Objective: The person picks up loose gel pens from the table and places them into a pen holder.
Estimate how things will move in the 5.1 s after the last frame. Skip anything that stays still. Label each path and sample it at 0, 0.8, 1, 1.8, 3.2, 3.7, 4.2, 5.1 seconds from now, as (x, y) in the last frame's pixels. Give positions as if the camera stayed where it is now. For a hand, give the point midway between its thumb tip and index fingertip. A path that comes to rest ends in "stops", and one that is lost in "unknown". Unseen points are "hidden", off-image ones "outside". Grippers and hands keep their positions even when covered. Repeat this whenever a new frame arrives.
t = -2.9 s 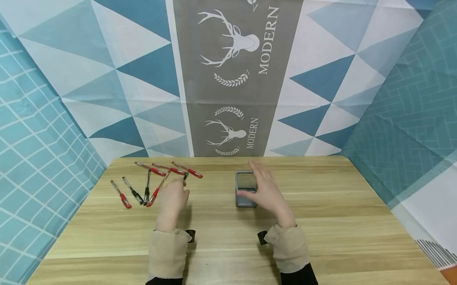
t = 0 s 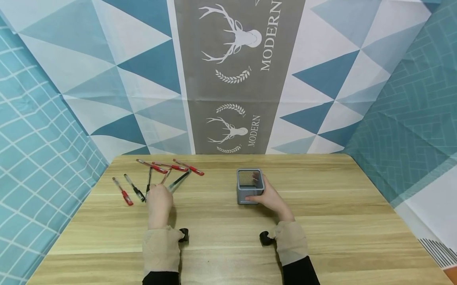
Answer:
black gel pen: (176, 182) (170, 180) (171, 182) (181, 179) (199, 171) (209, 168) (218, 167) (234, 178)
left hand: (157, 194) (154, 172) (155, 168) (171, 164) (191, 162) (200, 163) (210, 166) (228, 173)

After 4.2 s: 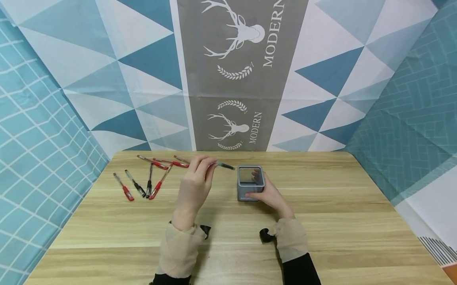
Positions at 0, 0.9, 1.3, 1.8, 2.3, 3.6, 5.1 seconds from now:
black gel pen: (220, 164) (236, 175) (240, 179) (241, 182) stops
left hand: (212, 163) (230, 170) (235, 172) (236, 174) (237, 176) (237, 178) (196, 165)

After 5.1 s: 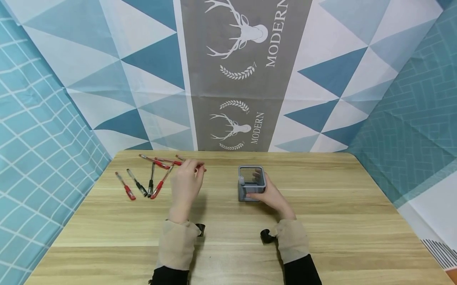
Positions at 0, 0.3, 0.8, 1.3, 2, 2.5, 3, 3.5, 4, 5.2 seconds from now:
red gel pen: (162, 182) (162, 182) (162, 182) (162, 182) (162, 182) (162, 182) (162, 182) (162, 182) (162, 182) (172, 183)
left hand: (198, 165) (190, 164) (177, 166) (166, 173) (162, 181) (163, 189) (159, 191) (159, 190) (160, 189) (159, 195)

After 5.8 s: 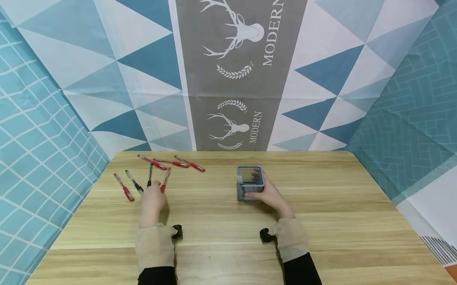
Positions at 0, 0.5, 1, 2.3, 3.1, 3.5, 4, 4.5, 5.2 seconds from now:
red gel pen: (165, 183) (163, 182) (158, 176) (166, 171) (180, 165) (189, 164) (199, 161) (216, 162) (240, 174)
left hand: (153, 191) (151, 185) (146, 175) (147, 164) (163, 157) (172, 156) (184, 156) (205, 159) (231, 170)

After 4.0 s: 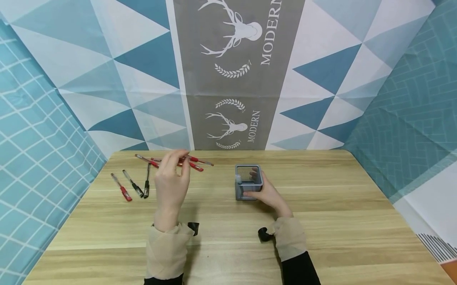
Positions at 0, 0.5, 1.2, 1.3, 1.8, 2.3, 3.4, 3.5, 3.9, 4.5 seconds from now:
red gel pen: (197, 160) (215, 161) (239, 173) (241, 177) (243, 181) stops
left hand: (182, 155) (203, 158) (230, 169) (234, 171) (241, 176) (239, 178) (239, 178) (239, 178) (239, 179) (233, 172)

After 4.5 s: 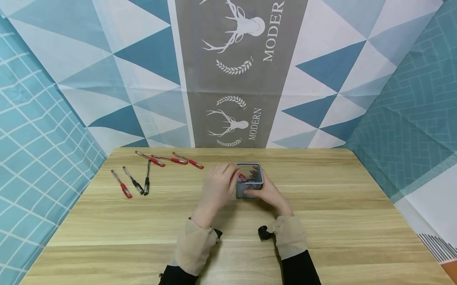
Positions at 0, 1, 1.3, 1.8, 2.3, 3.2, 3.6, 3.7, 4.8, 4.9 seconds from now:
left hand: (234, 170) (179, 159) (165, 162) (156, 171) (151, 184) (149, 193) (148, 194) (149, 194) (139, 176) (137, 174)

